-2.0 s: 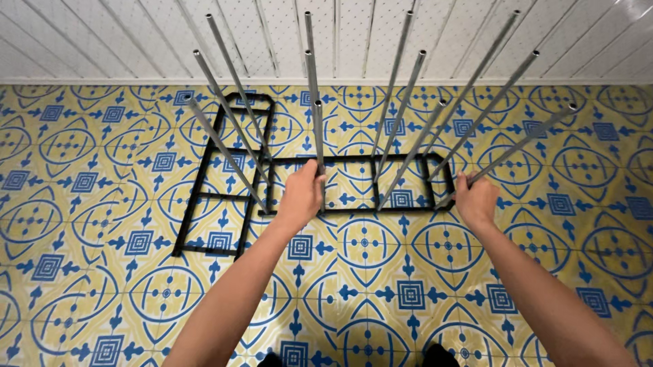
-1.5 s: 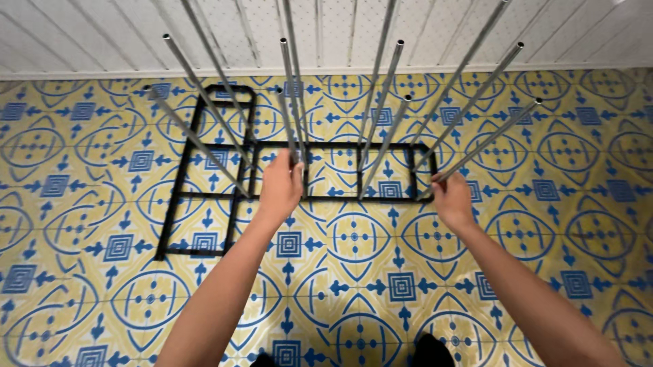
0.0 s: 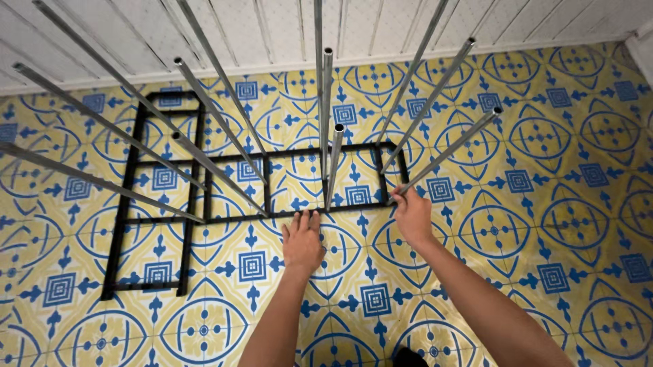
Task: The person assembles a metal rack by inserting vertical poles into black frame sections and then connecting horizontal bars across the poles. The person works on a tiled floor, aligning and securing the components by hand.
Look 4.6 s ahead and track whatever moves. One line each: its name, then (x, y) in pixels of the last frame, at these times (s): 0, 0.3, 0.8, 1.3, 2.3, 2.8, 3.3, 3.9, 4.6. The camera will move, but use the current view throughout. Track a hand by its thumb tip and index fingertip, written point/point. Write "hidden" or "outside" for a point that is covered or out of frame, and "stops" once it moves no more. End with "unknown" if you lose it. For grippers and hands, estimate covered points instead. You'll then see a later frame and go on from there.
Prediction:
left hand: (320, 247)/(314, 211) (317, 246)/(314, 213) (316, 245)/(314, 213) (316, 244)/(314, 212) (303, 243)/(303, 213) (305, 239)/(302, 214) (306, 244)/(302, 214) (307, 242)/(305, 214) (306, 248)/(303, 216)
right hand: (397, 192)/(397, 189) (395, 196)/(392, 192) (398, 195)/(395, 192) (396, 196)/(395, 194) (337, 200)/(331, 200) (337, 205)/(333, 201) (339, 205)/(334, 202) (340, 204)/(335, 203) (338, 203)/(335, 198)

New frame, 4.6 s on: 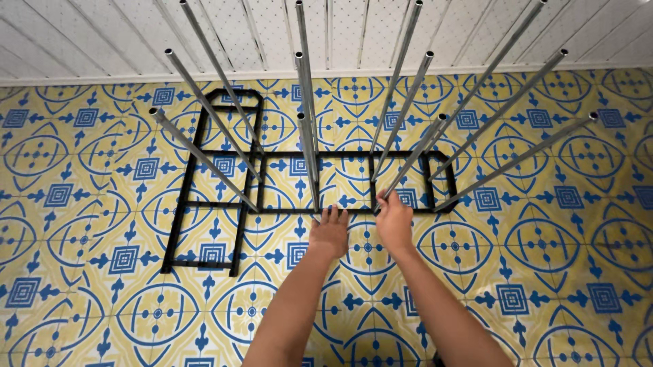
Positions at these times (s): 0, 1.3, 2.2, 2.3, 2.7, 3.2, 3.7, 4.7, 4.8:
left hand: (345, 241)/(343, 211) (291, 247)/(291, 218) (291, 251)/(293, 222) (292, 251)/(293, 221) (293, 252)/(294, 220) (292, 250)/(293, 220) (275, 231)/(274, 221) (251, 214)/(253, 210) (255, 214)/(256, 210)
right hand: (382, 198)/(380, 193) (327, 208)/(321, 208) (327, 210)/(322, 205) (324, 211)/(320, 207) (324, 208)/(320, 207) (329, 214)/(322, 207) (320, 236)/(322, 229) (299, 248)/(290, 223) (300, 248)/(290, 223)

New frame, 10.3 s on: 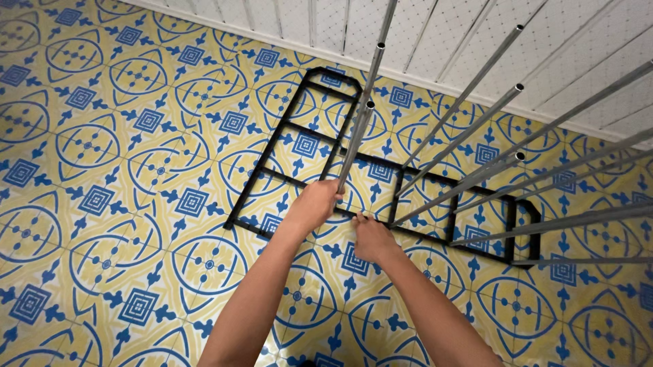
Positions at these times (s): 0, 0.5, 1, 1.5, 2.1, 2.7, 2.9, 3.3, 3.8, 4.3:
black rack frame with metal poles: (435, 197) (435, 197) (439, 195) (466, 215) (472, 216) (505, 218) (532, 209) (593, 201) outside (604, 193)
left hand: (338, 194)/(339, 192) (339, 194)/(336, 193) (343, 192)/(332, 182) (402, 261)/(400, 245) (442, 245)/(421, 235) (450, 210)/(437, 202) (470, 196)/(461, 190) (486, 172)/(479, 172) (439, 174)/(437, 176) (391, 199)/(392, 202)
right hand: (362, 242)/(356, 217) (361, 244)/(356, 216) (376, 256)/(366, 234) (519, 280)/(513, 273) (478, 235)/(480, 225) (515, 232)/(513, 228) (546, 230)/(543, 221) (627, 230)/(628, 207) outside (580, 238)/(582, 217)

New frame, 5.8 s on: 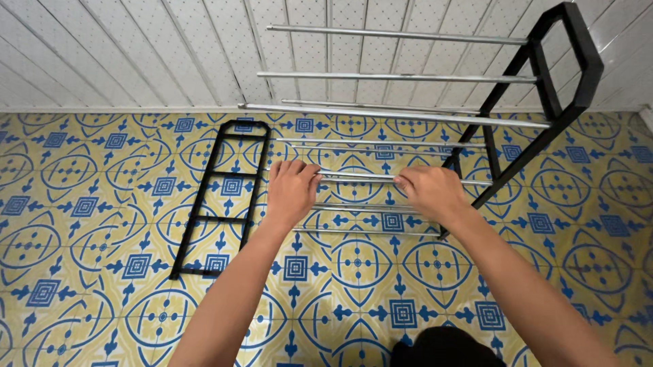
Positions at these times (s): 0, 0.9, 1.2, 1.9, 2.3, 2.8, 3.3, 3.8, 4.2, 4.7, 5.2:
black rack frame with metal poles: (428, 148) (430, 143) (442, 145) (442, 162) stops
black ladder-shaped side frame: (225, 197) (225, 197) (225, 197) (225, 197) (225, 197) (228, 194) (238, 197) (226, 191) (234, 156) (259, 136) (241, 137)
left hand: (319, 176)/(318, 171) (332, 190)/(324, 186) (327, 196)/(320, 190) (236, 191)/(238, 182) (198, 217)/(197, 211) (195, 226)/(182, 215) (195, 213)/(198, 226) (167, 183)/(183, 185) (205, 179)/(210, 175) (210, 160)/(224, 158) (213, 109)/(225, 103)
right hand: (396, 180)/(402, 181) (370, 185)/(374, 173) (337, 195)/(340, 185) (244, 197)/(239, 186) (233, 233)/(227, 215) (241, 225)/(255, 207) (254, 209)/(254, 211) (256, 204)/(259, 194) (209, 162)/(212, 133) (238, 164)/(241, 139) (240, 182)/(239, 163)

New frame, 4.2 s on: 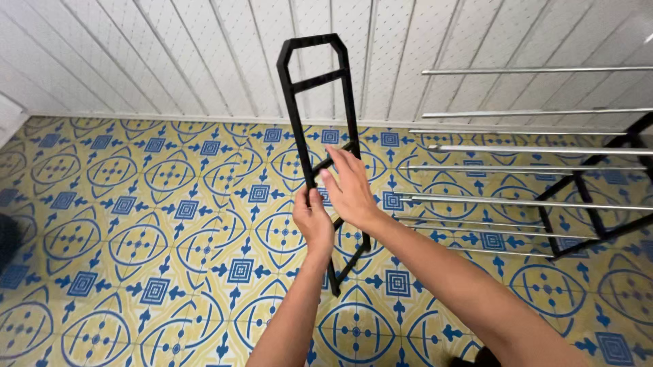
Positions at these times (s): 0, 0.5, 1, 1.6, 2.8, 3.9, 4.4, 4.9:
black rack frame with metal poles: (541, 171) (541, 171) (541, 171) (541, 171) (539, 190) (551, 188) (552, 185) (549, 183)
black ladder-shaped side frame: (330, 168) (367, 149) (350, 150) (351, 152) (358, 159) (362, 166) stops
left hand: (314, 191)/(316, 187) (329, 173)/(337, 171) (348, 123)/(354, 117) (369, 125)/(359, 118) (356, 125)/(363, 126) (363, 135)/(361, 122) stops
right hand: (325, 175)/(330, 147) (360, 178)/(365, 152) (361, 196)/(361, 177) (365, 220)/(356, 184) (394, 156)/(393, 136) (399, 144)/(396, 131) (398, 144)/(395, 132) (396, 139)/(392, 128)

